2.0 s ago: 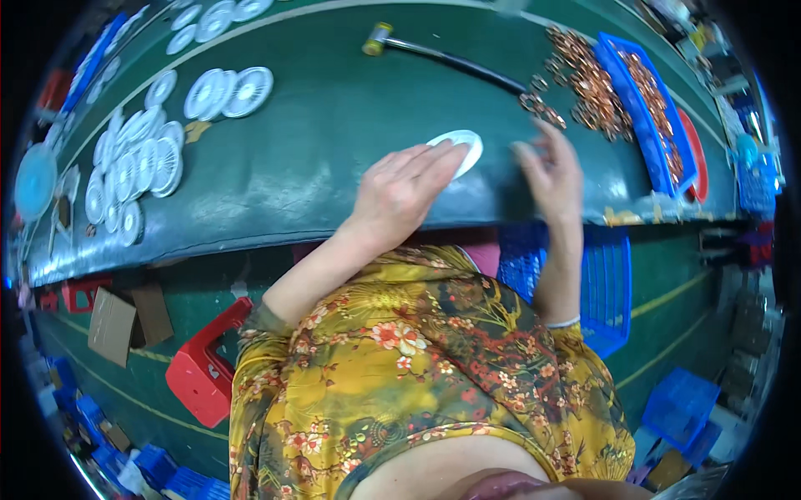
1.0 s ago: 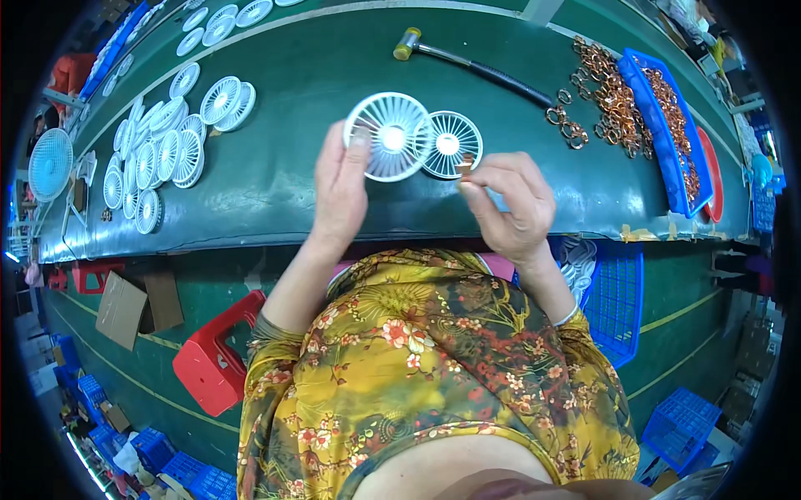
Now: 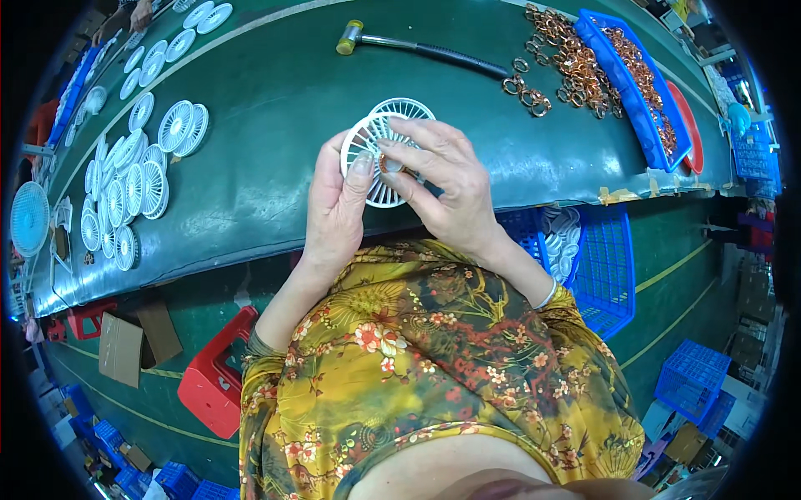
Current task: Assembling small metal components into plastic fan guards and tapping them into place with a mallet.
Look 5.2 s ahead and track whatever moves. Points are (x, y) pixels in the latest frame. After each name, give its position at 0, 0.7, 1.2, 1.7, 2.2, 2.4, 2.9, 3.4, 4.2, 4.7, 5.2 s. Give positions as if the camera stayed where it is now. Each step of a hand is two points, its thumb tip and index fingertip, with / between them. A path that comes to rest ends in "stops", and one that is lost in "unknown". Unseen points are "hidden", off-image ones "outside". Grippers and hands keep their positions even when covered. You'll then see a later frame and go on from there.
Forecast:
white plastic fan guard: (386, 160) (334, 134) stops
white plastic fan guard: (176, 126) (176, 126) (179, 122) (320, 117) (358, 143) (364, 169) (295, 140) (289, 146) stops
white plastic fan guard: (193, 130) (193, 130) (193, 130) (193, 130) (193, 130) (193, 130) (193, 130) (181, 133) (367, 148) (380, 163) (247, 146)
copper ring: hidden hidden (508, 91) (412, 144) (370, 144) (368, 172) hidden hidden hidden hidden hidden
copper ring: hidden hidden hidden hidden hidden hidden (525, 108) (541, 108) (393, 150) (382, 161) hidden
left hand: (363, 157)/(365, 132) (353, 153)/(352, 121) (206, 106)/(179, 101) (292, 105)/(309, 104) (336, 135)/(342, 105) (343, 163)/(352, 122) (302, 162)/(296, 130) (210, 125)/(187, 119) (341, 136)/(353, 124) (356, 162)/(365, 130) (262, 153)/(241, 130)
right hand: (393, 177)/(389, 155) (547, 100)/(551, 104) (507, 105)/(513, 102) (408, 158)/(418, 149) (368, 163)/(379, 145) (374, 195)/(372, 159) (528, 117)/(535, 113) (538, 117)/(547, 118) (388, 170)/(404, 160) (387, 179)/(381, 146) (529, 104)/(540, 103)

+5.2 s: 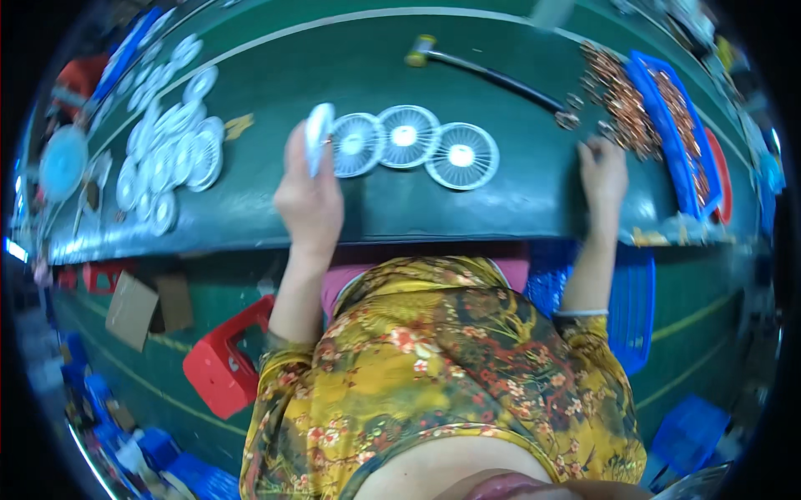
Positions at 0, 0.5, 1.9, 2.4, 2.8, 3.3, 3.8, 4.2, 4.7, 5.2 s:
white plastic fan guard: (204, 157) (206, 142) (415, 130) (448, 149) (459, 164) (548, 187) (532, 170) stops
white plastic fan guard: hidden hidden (204, 160) (204, 160) (204, 160) (204, 160) (204, 160) (203, 154) (207, 148) (395, 147)
copper ring: hidden hidden (494, 154) (453, 154) (463, 164) hidden hidden hidden hidden hidden
copper ring: hidden hidden hidden hidden hidden hidden hidden hidden (581, 125) (519, 146)
left hand: (330, 148)/(313, 121) (218, 137)/(184, 146) (378, 134)/(385, 120) (446, 170)/(428, 148) (453, 177)/(443, 131) (538, 202)/(554, 183) (531, 199)/(541, 177) (228, 138)/(194, 149) (213, 145)/(180, 145) (360, 141)/(369, 135)
right hand: (580, 142)/(590, 142) (584, 144)/(592, 148) (490, 171)/(498, 160) (452, 160)/(462, 159) (459, 173)/(462, 149) (566, 113)/(574, 113) (567, 115)/(576, 118) (568, 128)/(575, 134) (580, 125)/(589, 125) (510, 164)/(524, 157)

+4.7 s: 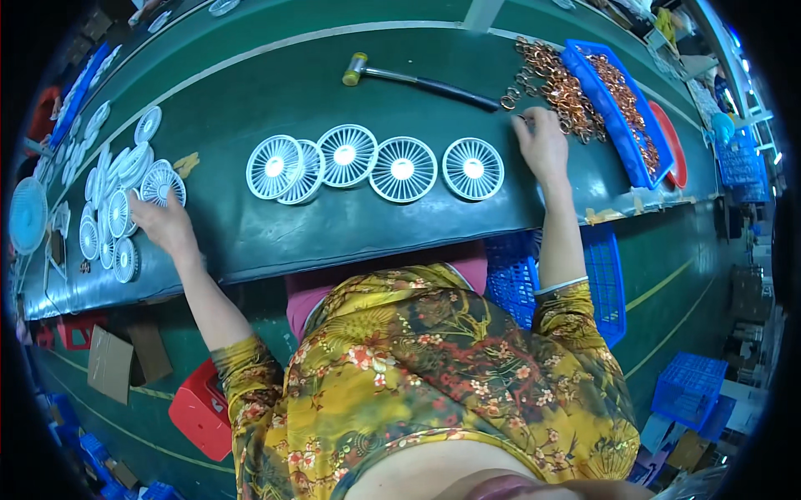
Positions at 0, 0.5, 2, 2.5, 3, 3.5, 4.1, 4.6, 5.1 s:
yellow-headed mallet with black handle: (421, 82) (421, 82) (421, 82) (421, 82) (421, 82) (421, 82) (421, 82) (433, 90) (561, 171)
white plastic fan guard: (159, 189) (335, 166) (231, 180) (225, 184) stops
white plastic fan guard: hidden (159, 208) (159, 208) (160, 205) (326, 175) (346, 168) (309, 194) (194, 203) (189, 212)
copper ring: (521, 119) (456, 149) hidden hidden hidden hidden hidden hidden hidden
copper ring: hidden hidden hidden (462, 122) (366, 188) (362, 171) (321, 192) hidden hidden
left hand: (165, 186)/(133, 188) (300, 166)/(309, 159) (238, 179)/(207, 165) (175, 200)/(149, 206) (289, 181)/(301, 156) (345, 195)/(324, 154) (305, 193)/(284, 164) (218, 202)/(197, 188) (477, 196)/(472, 117)
right hand: (519, 119)/(529, 118) (449, 168)/(462, 158) (513, 122)/(523, 127) (456, 136)/(464, 127) (370, 203)/(375, 198) (365, 188)/(368, 161) (380, 184)/(372, 153) (448, 100)/(457, 95) (582, 210)/(568, 192)

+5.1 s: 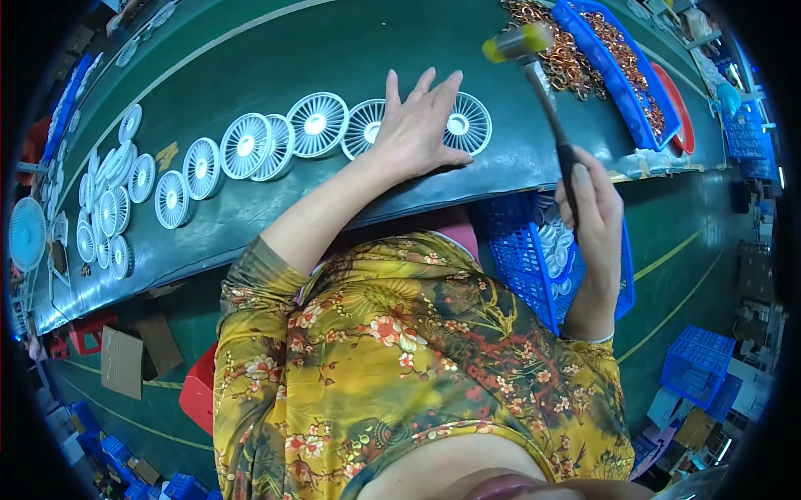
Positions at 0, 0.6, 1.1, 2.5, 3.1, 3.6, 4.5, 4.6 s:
yellow-headed mallet with black handle: (554, 125) (511, 160) (517, 138) (427, 149) (405, 121) (379, 126) (381, 134) (364, 114)
white plastic fan guard: (373, 131) (373, 131) (391, 126) (354, 101) (387, 75) stops
white plastic fan guard: (315, 124) (315, 124) (315, 124) (302, 70) (312, 34) stops
white plastic fan guard: (273, 147) (273, 147) (273, 147) (273, 147) (273, 147) (273, 147) (293, 140) (298, 142)
white plastic fan guard: (245, 146) (245, 146) (245, 146) (245, 146) (256, 139) (314, 155) (316, 82) (316, 82)
white plastic fan guard: (458, 125) (466, 122) (469, 110) stops
left hand: (465, 157)/(453, 73) (468, 153)/(446, 60) (404, 157)/(389, 60) (352, 137)/(335, 67) (275, 173)/(253, 115) (339, 184)/(310, 116) (307, 166)/(251, 96) (312, 166)/(254, 96)
right hand: (580, 169)/(565, 149) (538, 188)/(534, 166) (546, 190)/(541, 158) (463, 169)/(453, 151) (441, 140)/(439, 127) (423, 142)/(419, 127) (434, 168)/(422, 138) (416, 160)/(405, 125)

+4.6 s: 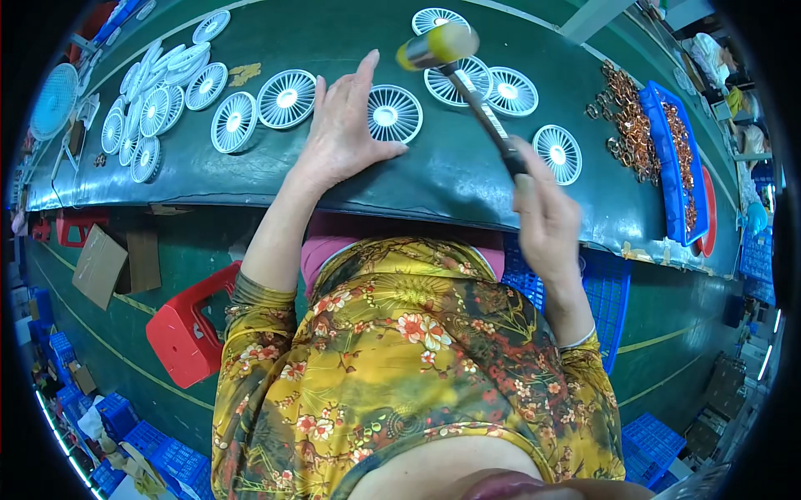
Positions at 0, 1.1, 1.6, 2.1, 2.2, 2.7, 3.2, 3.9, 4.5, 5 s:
yellow-headed mallet with black handle: (491, 122) (372, 185) (302, 144) (305, 100) (313, 130) (311, 145) (480, 139) outside (509, 42) (533, 104)
white plastic fan guard: (387, 116) (416, 98) (416, 98) (416, 98) (416, 98) (416, 98) (416, 98) (416, 98) hidden hidden
white plastic fan guard: (557, 155) (557, 155) (557, 155) (557, 155) (557, 155) (557, 155) (542, 130) outside hidden hidden
white plastic fan guard: (287, 99) (287, 99) (287, 99) (287, 99) (287, 99) (287, 99) (351, 88) outside hidden hidden
white plastic fan guard: (234, 122) (240, 119) (271, 134) (269, 134) (273, 132) (270, 134) (386, 136) outside hidden hidden
white plastic fan guard: hidden hidden hidden hidden hidden hidden hidden (213, 28) (342, 73) (349, 79)
left hand: (397, 145)/(373, 53) (265, 133)/(211, 82) (295, 150)/(233, 95) (294, 149)/(229, 96) (295, 147)/(228, 95) (291, 155)/(238, 99) (393, 172)/(400, 127) (232, 9)/(210, 14) (350, 97)/(354, 51) (358, 105)/(360, 59)
right hand: (512, 181)/(513, 147) (434, 195)/(423, 166) (356, 157)/(354, 134) (378, 142)/(370, 112) (362, 146)/(365, 128) (359, 163)/(362, 143) (495, 168)/(515, 160) (473, 9)/(492, 10) (518, 74)/(534, 76) (578, 110)/(584, 115)

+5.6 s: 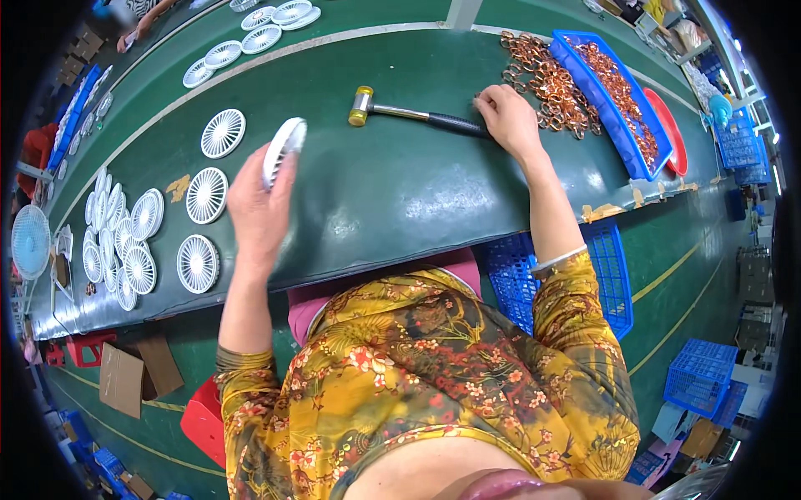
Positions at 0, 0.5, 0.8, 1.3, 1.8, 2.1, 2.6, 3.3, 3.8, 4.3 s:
white plastic fan guard: (284, 152) (362, 169) (354, 170) (381, 200) (385, 164) (384, 183) stops
white plastic fan guard: (223, 132) (223, 132) (223, 132) (223, 132) (223, 132) (223, 132) (263, 139) (356, 157) (353, 168) (339, 154)
copper ring: (477, 101) (373, 165) (368, 166) (390, 201) hidden hidden hidden hidden hidden hidden
copper ring: hidden hidden hidden hidden hidden (493, 86) (462, 94) (364, 156) (364, 171) hidden
left hand: (288, 157)/(279, 145) (328, 152)/(355, 151) (345, 171)/(344, 153) (381, 191)/(380, 161) (401, 182)/(403, 151) (284, 103)/(255, 88) (265, 124)/(247, 129) (346, 168)/(337, 157) (355, 174)/(337, 142) (320, 155)/(284, 129)
right hand: (478, 101)/(484, 102) (379, 181)/(383, 172) (376, 182)/(376, 175) (401, 214)/(383, 187) (502, 82)/(508, 84) (501, 73)/(506, 77) (464, 109)/(463, 101) (363, 163)/(372, 150) (416, 138)/(401, 110) (510, 90)/(512, 92)

